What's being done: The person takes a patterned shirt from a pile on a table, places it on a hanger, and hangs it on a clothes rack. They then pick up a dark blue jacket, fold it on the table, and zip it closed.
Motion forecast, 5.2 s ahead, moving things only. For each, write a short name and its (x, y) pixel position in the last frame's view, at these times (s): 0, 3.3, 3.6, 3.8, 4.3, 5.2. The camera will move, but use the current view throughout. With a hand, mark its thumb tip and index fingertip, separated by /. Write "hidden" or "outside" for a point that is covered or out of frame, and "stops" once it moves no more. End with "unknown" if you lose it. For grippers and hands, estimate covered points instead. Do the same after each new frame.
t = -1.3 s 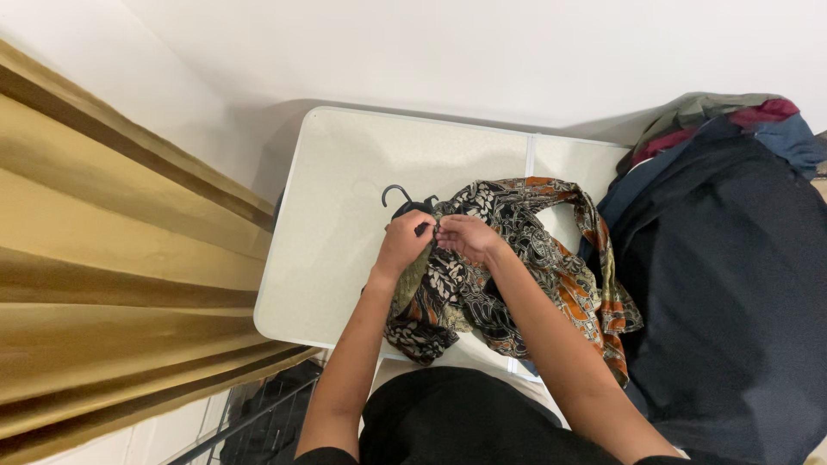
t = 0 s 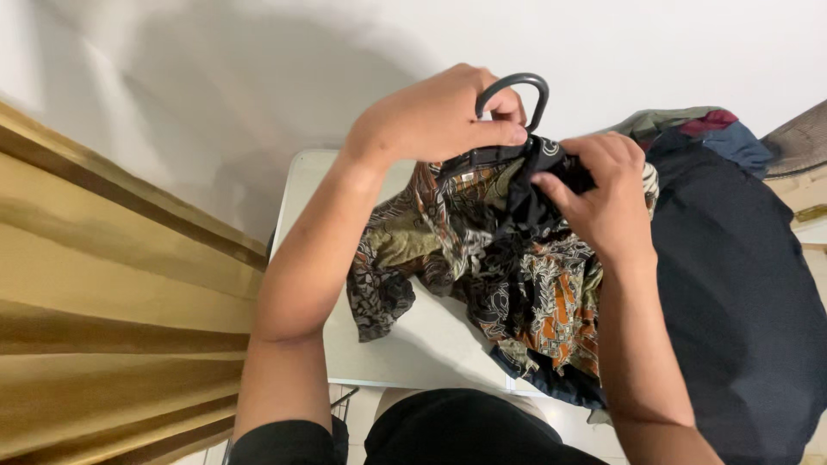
patterned batik shirt: (504, 252) (402, 177) (424, 183) (454, 200) (471, 211) (551, 172)
black plastic hanger: (517, 139) hidden outside (497, 43) (545, 90) (704, 5)
right hand: (543, 180)/(572, 148) (558, 245)/(552, 232) (580, 197)/(593, 180) (568, 133)/(606, 99) (572, 139)/(573, 132) (740, 79)/(733, 81)

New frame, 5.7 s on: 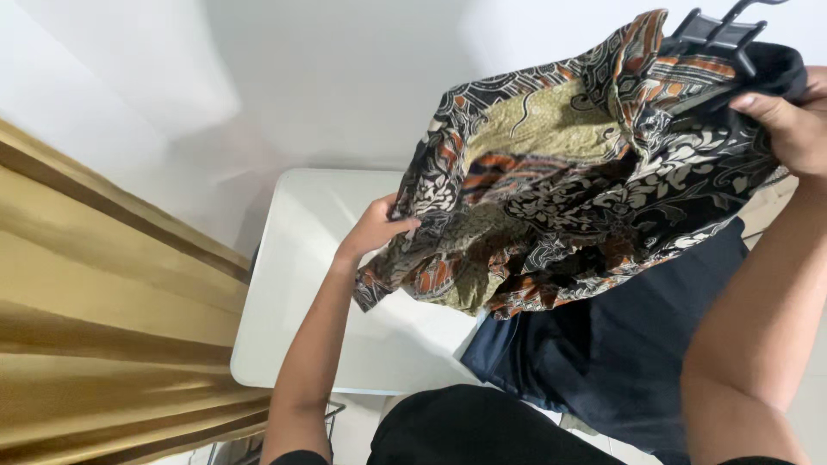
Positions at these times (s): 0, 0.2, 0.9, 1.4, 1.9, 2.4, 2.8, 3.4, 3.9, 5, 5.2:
patterned batik shirt: (569, 187) (579, 190) (483, 214) (339, 211) (343, 368) outside outside outside outside outside outside
black plastic hanger: (717, 32) (728, 44) (490, 117) (200, 88) (256, 393) outside outside outside outside outside outside
left hand: (418, 228)/(418, 198) (365, 207)/(367, 201) (431, 151)/(427, 130) (153, 172)/(157, 163) (202, 426)/(201, 401) outside outside outside outside outside outside
right hand: (739, 101)/(730, 101) (757, 106)/(754, 112) (540, 145)/(547, 132) (621, 140)/(621, 140) (443, 307)/(431, 290) (358, 464)/(337, 454) outside outside outside outside outside

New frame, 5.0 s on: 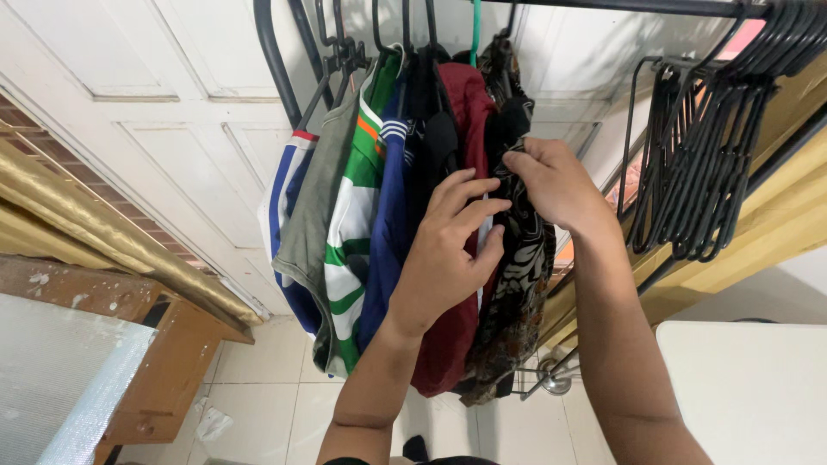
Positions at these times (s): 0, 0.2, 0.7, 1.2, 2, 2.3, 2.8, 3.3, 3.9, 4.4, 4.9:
patterned batik shirt: (517, 245) (504, 264) (494, 248) (492, 246) (506, 214) (506, 214) hidden hidden hidden hidden hidden
black plastic hanger: (507, 39) (495, 57) (514, 67) (498, 61) (463, 58) hidden hidden hidden hidden hidden hidden
bunch of colourful jackets and jerseys: (388, 220) (377, 223) (403, 221) (432, 211) (364, 225) (364, 225) hidden hidden hidden hidden hidden
left hand: (497, 231)/(505, 205) (492, 236)/(498, 205) (352, 213)/(324, 145) (428, 221)/(383, 145) (670, 267)/(670, 210) (701, 282)/(692, 248) (810, 447)/outside outside outside outside outside
right hand: (510, 160)/(509, 177) (492, 179)/(497, 195) (518, 131)/(481, 125) (498, 129)/(468, 123) (670, 265)/(681, 235) (704, 329)/(707, 297) (810, 449)/(811, 438) outside outside outside outside

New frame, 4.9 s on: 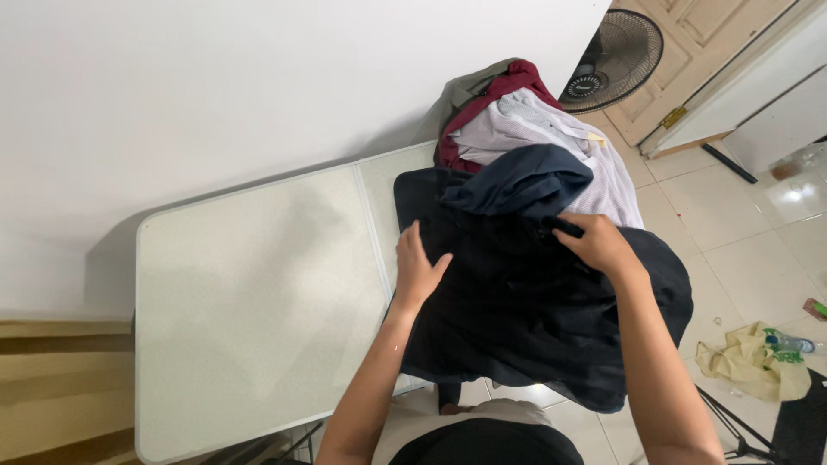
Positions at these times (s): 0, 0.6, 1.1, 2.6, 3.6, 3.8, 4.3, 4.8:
dark blue jacket with white stripes: (530, 284) (510, 277) (387, 290) (372, 287) (322, 285) (309, 274) (324, 277) (317, 302)
left hand: (449, 257)/(414, 222) (332, 156)/(352, 150) outside (316, 180)/(323, 174) (164, 194)/(166, 167) (101, 189)/(93, 156) (173, 220)/(175, 204) (265, 262)/(246, 250)
right hand: (555, 233)/(554, 218) (625, 244)/(628, 234) (511, 259)/(507, 248) (356, 322)/(360, 306) (396, 238)/(400, 227) (457, 198)/(454, 194) (502, 161)/(495, 161) (441, 273)/(436, 253)

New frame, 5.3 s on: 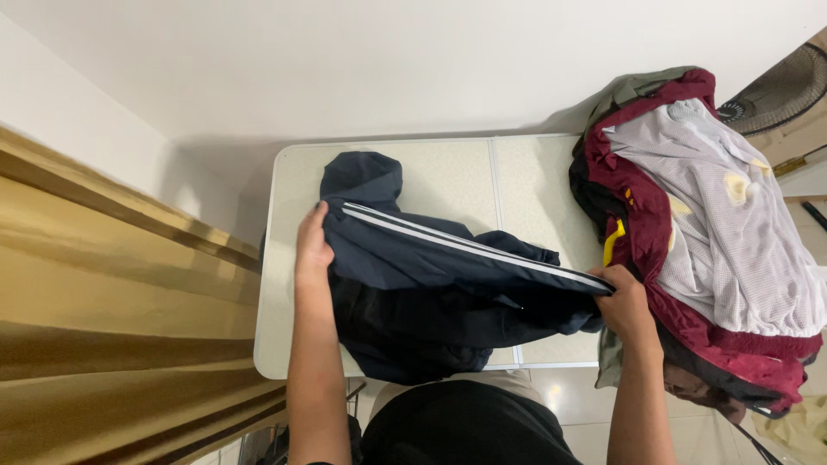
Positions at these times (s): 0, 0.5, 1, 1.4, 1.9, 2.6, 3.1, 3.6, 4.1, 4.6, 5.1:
dark blue jacket with white stripes: (426, 284) (419, 275) (412, 285) (423, 284) (423, 278) (425, 293) (416, 291) (417, 297) (403, 295) (401, 293) (408, 292)
left hand: (323, 203)/(332, 198) (262, 196)/(271, 191) (493, 269)/(490, 221) (451, 209)/(455, 199) (424, 216)/(420, 201) (499, 255)/(493, 242) (486, 271)/(457, 266) (518, 295)/(485, 284) (522, 265)/(505, 255) (546, 259)/(549, 228) (413, 263)/(412, 252)
right hand: (593, 286)/(588, 273) (622, 246)/(623, 237) (516, 246)/(511, 234) (541, 261)/(534, 245) (569, 233)/(559, 235) (522, 268)/(521, 257) (548, 260)/(549, 252) (557, 287)/(553, 287) (537, 273)/(539, 240) (639, 213)/(640, 210) (788, 213)/(785, 216)

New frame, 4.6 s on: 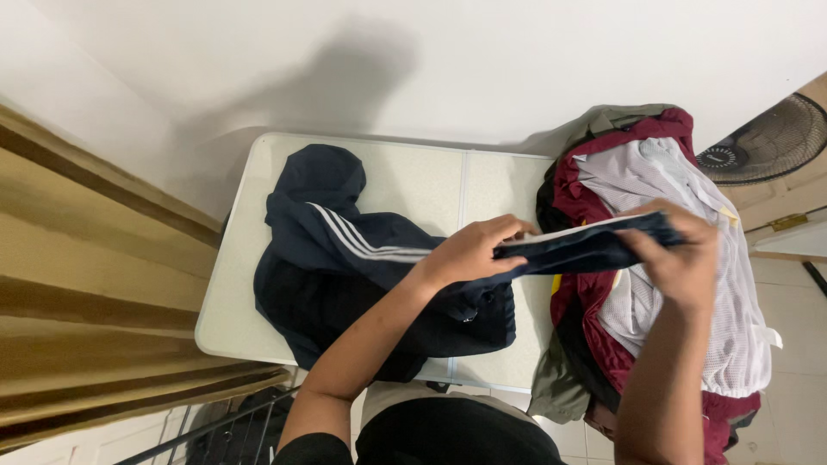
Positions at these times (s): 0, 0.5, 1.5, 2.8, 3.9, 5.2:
dark blue jacket with white stripes: (381, 278) (391, 279) (403, 275) (440, 274) (434, 257) (456, 252)
left hand: (528, 264)/(536, 235) (400, 252)/(400, 240) (495, 224)/(496, 220) (380, 225)/(367, 206) (333, 265)/(302, 258) (496, 315)/(495, 293)
right hand: (625, 232)/(627, 229) (769, 256)/(765, 258) (502, 246)/(517, 212) (586, 197)/(598, 196) (480, 304)/(493, 275) (494, 289)/(485, 288)

